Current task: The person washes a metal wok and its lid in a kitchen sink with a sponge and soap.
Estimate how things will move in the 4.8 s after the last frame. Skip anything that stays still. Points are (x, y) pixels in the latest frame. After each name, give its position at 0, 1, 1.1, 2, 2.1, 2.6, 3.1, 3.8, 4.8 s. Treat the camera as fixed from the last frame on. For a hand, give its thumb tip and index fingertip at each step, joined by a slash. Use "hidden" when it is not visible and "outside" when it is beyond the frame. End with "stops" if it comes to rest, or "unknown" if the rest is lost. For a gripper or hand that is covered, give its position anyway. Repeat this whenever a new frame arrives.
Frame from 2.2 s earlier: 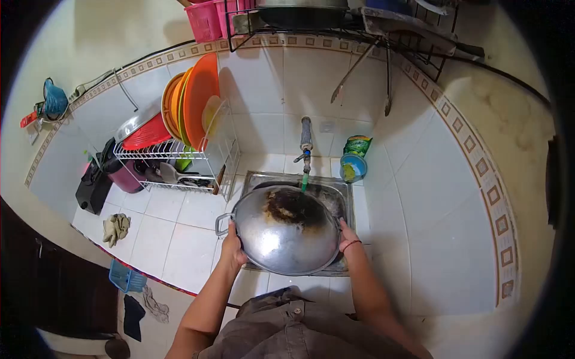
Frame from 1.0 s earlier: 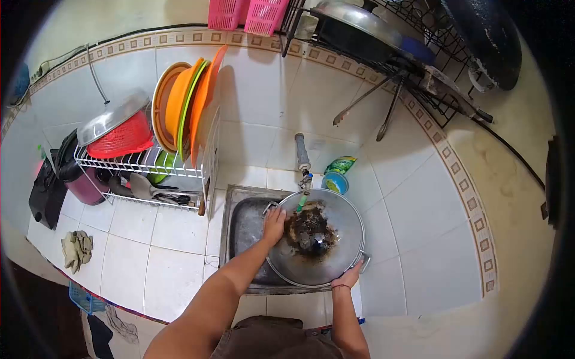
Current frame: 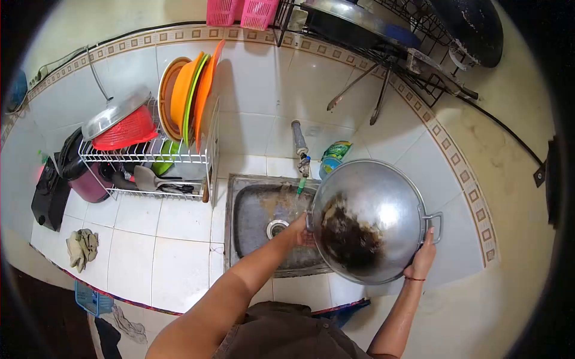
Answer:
silver metal wok with burnt bottom: (367, 222) (287, 225) (284, 224) (278, 223) (284, 223) (283, 222) (277, 216) (275, 207) (279, 210)
left hand: (306, 209)/(319, 228) (228, 207)/(228, 199) (225, 209)/(224, 201) (222, 221)/(216, 213) (228, 219)/(223, 213) (227, 217)/(223, 212) (224, 213)/(218, 208) (230, 208)/(222, 201) (237, 212)/(228, 204)
right hand: (433, 227)/(416, 233) (354, 221)/(345, 219) (349, 219)/(341, 220) (294, 241)/(288, 229) (288, 225)/(287, 210) (292, 232)/(285, 217) (295, 243)/(287, 232) (291, 250)/(287, 239) (278, 229)/(282, 220)

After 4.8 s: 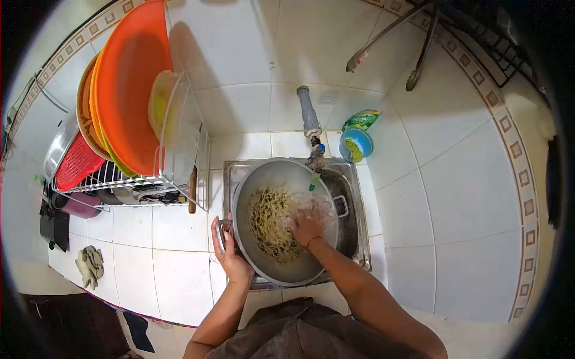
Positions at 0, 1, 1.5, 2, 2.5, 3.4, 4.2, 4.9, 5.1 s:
silver metal wok with burnt bottom: (283, 222) (279, 225) (286, 231) (336, 228) (353, 232) (323, 237) (299, 226) (314, 231) (288, 214)
left hand: (226, 234)/(217, 218) (220, 239)/(213, 225) (214, 237)/(210, 223) (265, 217)/(240, 210) (328, 237)/(331, 217) (252, 213)/(259, 217) (252, 283)/(248, 244) (264, 287)/(263, 249) (256, 282)/(243, 248)
right hand: (290, 221)/(296, 208) (238, 241)/(238, 217) (336, 243)/(339, 239) (375, 265)/(372, 251) (373, 275)/(380, 253) (373, 258)/(369, 256) (297, 228)/(306, 207) (266, 206)/(275, 185) (257, 260)/(247, 239)

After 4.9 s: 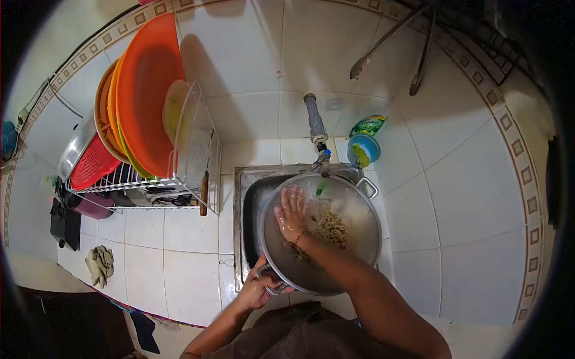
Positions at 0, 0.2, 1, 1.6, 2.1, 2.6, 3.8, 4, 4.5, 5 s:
silver metal wok with burnt bottom: (321, 233) (296, 217) (295, 229) (287, 220) (296, 226) (311, 227) (286, 234) (279, 237) (276, 251) (266, 254)
left hand: (271, 287)/(272, 251) (264, 283)/(252, 250) (261, 290)/(251, 251) (260, 287)/(246, 251) (262, 287)/(252, 250) (272, 287)/(264, 249) (252, 276)/(243, 239) (241, 256)/(233, 228) (238, 228)/(231, 232) (232, 226)/(230, 219)
right hand: (275, 210)/(284, 190) (265, 262)/(256, 241) (322, 234)/(317, 214) (299, 262)/(290, 250) (299, 263)/(287, 248) (270, 203)/(280, 183) (307, 223)/(301, 219) (309, 192)/(304, 192) (324, 175)/(317, 178) (313, 164)/(323, 157)

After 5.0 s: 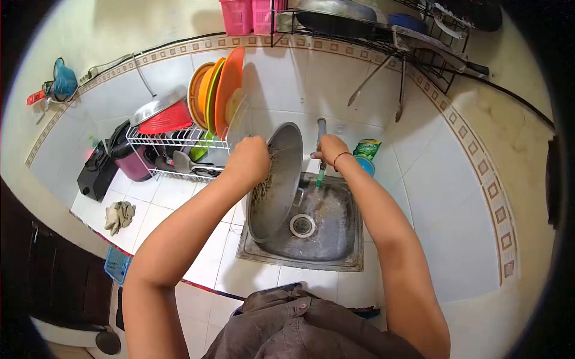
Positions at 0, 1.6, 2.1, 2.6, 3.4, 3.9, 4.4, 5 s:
silver metal wok with burnt bottom: (272, 183) (255, 194) (250, 194) (237, 196) (337, 211) (293, 237) (281, 246) (273, 245)
left hand: (258, 156)/(257, 156) (255, 147)/(256, 144) (253, 146)/(253, 144) (229, 148)/(232, 144) (268, 238)/(267, 225) (240, 247)/(257, 232) (224, 256)/(240, 239) (217, 259)/(237, 242)
right hand: (314, 156)/(322, 153) (345, 228)/(347, 216) (340, 236)/(340, 223) (323, 179)/(354, 138) (399, 237)/(397, 216) (347, 264)/(341, 245) (383, 244)/(383, 234) (346, 290)/(346, 291)

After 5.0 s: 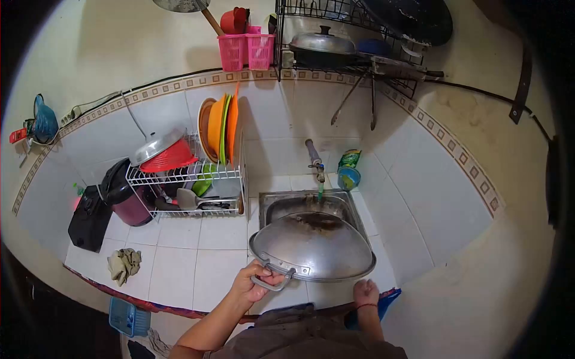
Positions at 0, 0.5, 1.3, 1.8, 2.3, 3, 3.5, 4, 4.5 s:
silver metal wok with burnt bottom: (312, 247) (315, 246) (324, 247) (354, 217) (338, 242) (340, 260) (341, 247) (362, 206) (343, 206)
left hand: (265, 274)/(277, 255) (267, 276)/(279, 255) (276, 276)/(288, 256) (277, 252)/(287, 246) (346, 251)/(327, 239) (319, 289)/(306, 261) (305, 273)/(299, 247) (277, 266)/(274, 258) (286, 234)/(276, 224)
right hand: (368, 279)/(368, 280) (350, 301)/(359, 295) (375, 252)/(379, 226) (404, 240)/(405, 221) (379, 263)/(370, 243) (401, 244)/(380, 253) (396, 233)/(383, 238) (430, 224)/(421, 227) (413, 242)/(398, 235)

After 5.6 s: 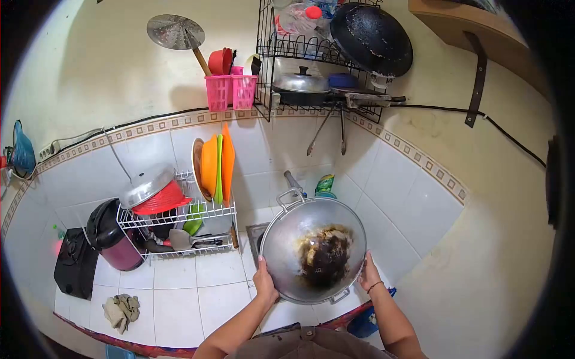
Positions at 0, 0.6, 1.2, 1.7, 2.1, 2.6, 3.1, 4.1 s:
silver metal wok with burnt bottom: (314, 250) (339, 225) (383, 83) (381, 52) (378, 66) (374, 126) (361, 167) (366, 172)
left hand: (260, 257)/(273, 258) (281, 231)/(291, 232) (291, 229)/(273, 214) (275, 238)/(259, 225) (282, 227)/(269, 212) (295, 238)/(285, 224) (301, 230)/(293, 217) outside
right hand: (369, 251)/(355, 256) (393, 240)/(375, 233) (442, 129)/(425, 120) (438, 87)/(425, 84) (437, 99)/(424, 97) (431, 159)/(417, 153) (420, 186)/(404, 180) (429, 192)/(414, 187)

